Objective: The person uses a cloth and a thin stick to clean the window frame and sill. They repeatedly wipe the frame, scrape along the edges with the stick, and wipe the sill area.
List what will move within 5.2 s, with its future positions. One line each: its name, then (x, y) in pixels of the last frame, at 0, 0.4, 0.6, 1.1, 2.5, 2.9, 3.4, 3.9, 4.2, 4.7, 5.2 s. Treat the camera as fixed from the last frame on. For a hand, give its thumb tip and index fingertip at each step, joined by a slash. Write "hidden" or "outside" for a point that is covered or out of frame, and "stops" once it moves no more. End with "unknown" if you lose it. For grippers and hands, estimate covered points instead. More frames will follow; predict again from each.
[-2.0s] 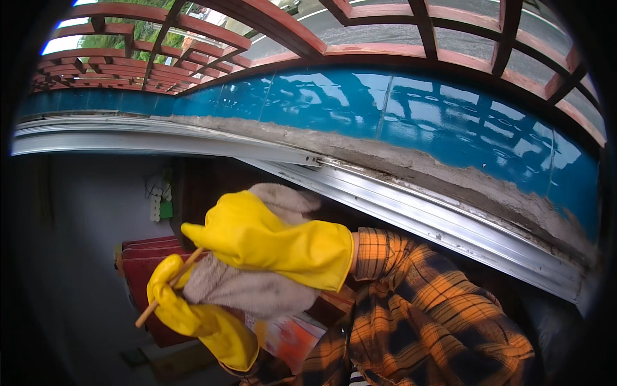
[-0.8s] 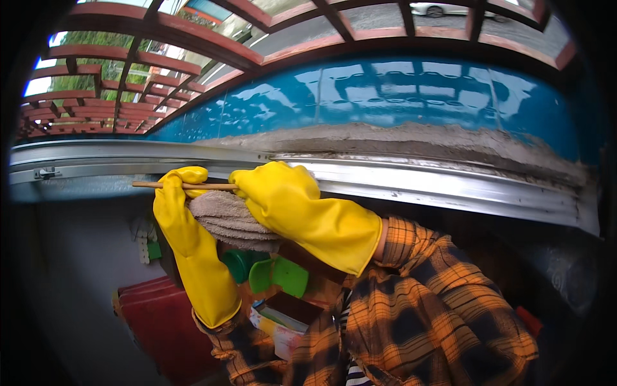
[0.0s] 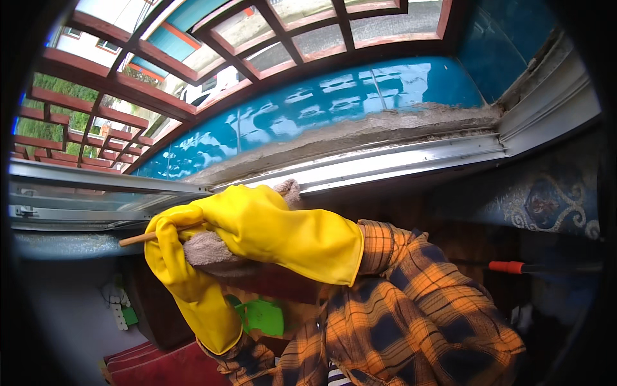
pinkish-grey cloth: (217, 251) (325, 206) (389, 197) (314, 252) (416, 176) (399, 174) (460, 183) (498, 239) (502, 202) (484, 186) (432, 165)
thin wooden stick: (164, 233) (269, 173) (356, 164) (253, 242) (579, 244) (519, 228) (470, 250) (504, 261) (518, 267) (531, 240) (552, 182)
left hand: (165, 223)/(185, 211) (287, 165)/(291, 155) (346, 162)/(358, 153) (248, 224)/(292, 209) (402, 175)/(414, 157) (397, 164)/(399, 128) (448, 196)/(472, 141) (437, 307)/(466, 309) (467, 281)/(498, 271) (469, 268)/(507, 242) (376, 203)/(398, 187)
right hand: (209, 229)/(199, 213) (335, 178)/(323, 165) (385, 166)/(370, 134) (309, 215)/(292, 168) (576, 220)/(562, 184) (536, 219)/(503, 204) (461, 227)/(445, 216) (510, 280)/(512, 253) (533, 255)/(528, 225) (528, 199)/(522, 191) (529, 145)/(512, 165)

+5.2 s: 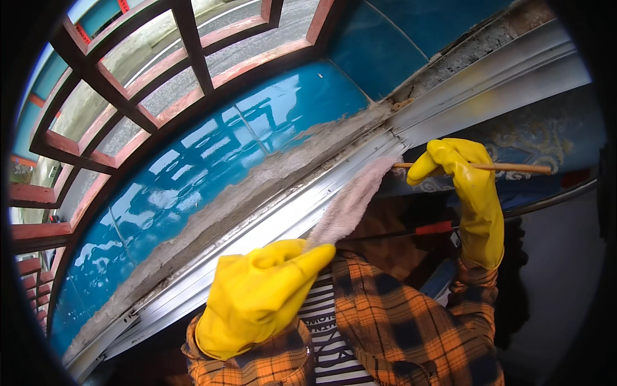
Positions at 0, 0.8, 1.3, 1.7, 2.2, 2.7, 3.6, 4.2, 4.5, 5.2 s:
pinkish-grey cloth: (349, 205) (323, 204) (383, 214) (323, 214) (272, 267) (367, 218) (234, 328) (182, 326) (191, 304) (266, 253)
thin wooden stick: (472, 166) (399, 179) (462, 191) (458, 164) (345, 217) (453, 182) (320, 293) (261, 320) (264, 289) (387, 229)
left hand: (308, 268)/(325, 246) (308, 233)/(317, 214) (359, 298)/(376, 269) (282, 257)/(286, 240) (263, 270)/(251, 245) (326, 298)/(337, 270) (262, 366)/(263, 352) (220, 349)/(196, 341) (191, 316)/(178, 307) (261, 277)/(257, 248)
right hand: (441, 140)/(423, 161) (382, 160)/(365, 194) (477, 178)/(462, 190) (438, 139)/(420, 169) (300, 211)/(295, 245) (470, 184)/(461, 194) (317, 299)/(306, 311) (234, 337)/(229, 329) (219, 316)/(218, 308) (314, 256)/(307, 248)

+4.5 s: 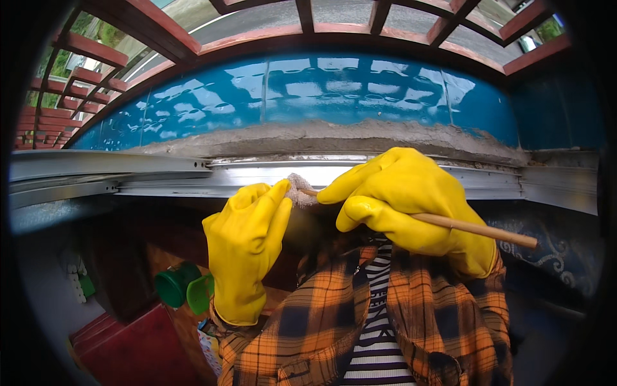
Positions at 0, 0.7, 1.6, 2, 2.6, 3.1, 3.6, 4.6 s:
pinkish-grey cloth: (299, 193) (416, 194) (416, 195) (396, 198) (397, 233) (361, 243) (254, 277) (293, 168)
thin wooden stick: (419, 217) (516, 231) (519, 254) (495, 204) (474, 243) (480, 245) (444, 226) outside
left hand: (286, 204)/(285, 186) (394, 211)/(414, 184) (384, 200)/(405, 188) (376, 190)/(395, 179) (387, 276)/(410, 257) (359, 294)/(383, 271) (207, 285)/(193, 290) (164, 192)/(143, 179)
right hand: (353, 216)/(343, 211) (465, 217)/(455, 211) (489, 221)/(474, 214) (473, 176)/(450, 193) (485, 219)/(456, 243) (497, 220)/(454, 233) (391, 222)/(346, 187) outside

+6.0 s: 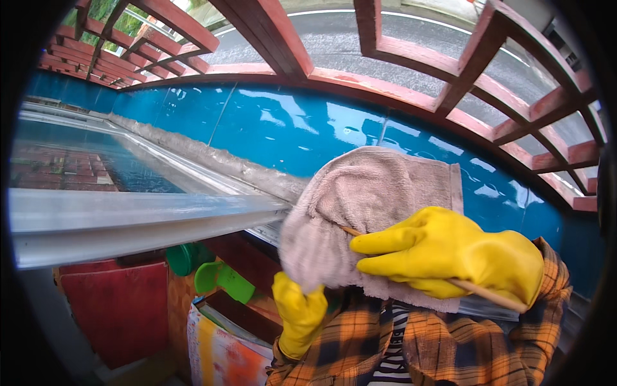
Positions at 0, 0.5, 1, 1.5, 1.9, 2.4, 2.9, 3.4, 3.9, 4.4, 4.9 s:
pinkish-grey cloth: (371, 207) (377, 208) (374, 206) (366, 204) (353, 233) (363, 231) (358, 244) (400, 236) (347, 215) (325, 235) (334, 200)
thin wooden stick: (434, 270) (435, 261) (444, 245) (451, 254) (387, 189) (368, 164) (414, 240) (496, 237) (348, 277) (314, 264) (173, 167)
left hand: (316, 274)/(305, 269) (355, 294)/(338, 303) (363, 296)/(346, 297) (368, 297)/(356, 291) (336, 262)/(315, 231) (331, 258)/(337, 240) (360, 296)/(375, 278) (383, 323)/(405, 310) (279, 285)/(267, 277) (258, 269)/(240, 256) (193, 197)/(186, 187)
right hand: (398, 281)/(362, 258) (392, 281)/(361, 261) (399, 266)/(365, 240) (398, 265)/(368, 248) (333, 217)/(305, 192) (288, 210)/(274, 196) (351, 255)/(329, 231) (431, 261)/(406, 251) (272, 258)/(256, 240) (232, 254)/(234, 232) (257, 235)/(241, 211)

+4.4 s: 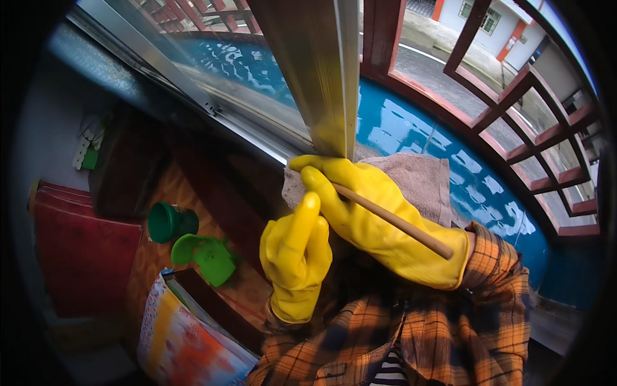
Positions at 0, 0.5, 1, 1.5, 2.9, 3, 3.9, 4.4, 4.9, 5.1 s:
pinkish-grey cloth: (400, 183) (388, 173) (410, 274) (406, 201) (402, 242) (391, 239) (414, 244) (401, 247) (388, 241) (392, 237)
thin wooden stick: (381, 212) (301, 77) (507, 148) (448, 251) (437, 228) (433, 240) (488, 276) (480, 255) (459, 268) (461, 265)
left hand: (318, 213)/(312, 190) (310, 109)/(291, 104) (463, 196)/(469, 175) (418, 314)/(444, 298) (333, 255)/(330, 222) (334, 258)/(334, 227) (347, 262)/(346, 232) (344, 260)/(346, 233) (342, 255)/(344, 229) (346, 253)/(349, 227)
right hand: (303, 188)/(301, 173) (311, 188)/(300, 162) (387, 208)/(382, 162) (362, 223)/(398, 197) (386, 227)/(368, 198) (385, 232)/(371, 216) (439, 267)/(446, 255) (424, 263)/(421, 238) (414, 239)/(416, 234) (412, 237)/(413, 226)

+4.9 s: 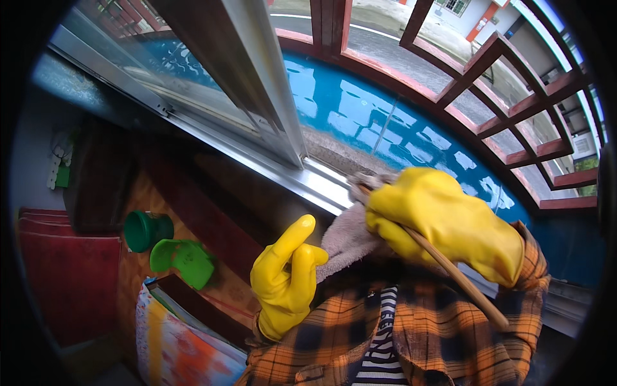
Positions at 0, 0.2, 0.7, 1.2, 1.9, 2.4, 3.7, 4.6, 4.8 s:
pinkish-grey cloth: (352, 230) (354, 225) (390, 233) (428, 247) (427, 249) (436, 241) (502, 260) (486, 272) (476, 270)
thin wooden stick: (434, 253) (435, 251) (487, 272) (504, 290) (490, 306) (512, 326) (476, 332) (498, 338) (505, 335)
left hand: (303, 248)/(302, 221) (308, 246)/(308, 218) (316, 236)/(325, 210) (343, 230)/(350, 201) (354, 234)/(355, 197) (398, 191)/(414, 180) (471, 283)/(493, 290) (434, 260)/(461, 224) (394, 238)/(406, 206)
right hand: (380, 225)/(382, 220) (376, 224)/(377, 212) (431, 256)/(429, 246) (462, 261)/(451, 264) (453, 279)/(445, 275) (512, 298)/(490, 295) (486, 302)/(483, 282) (506, 309)/(492, 299) (511, 298)/(496, 292)

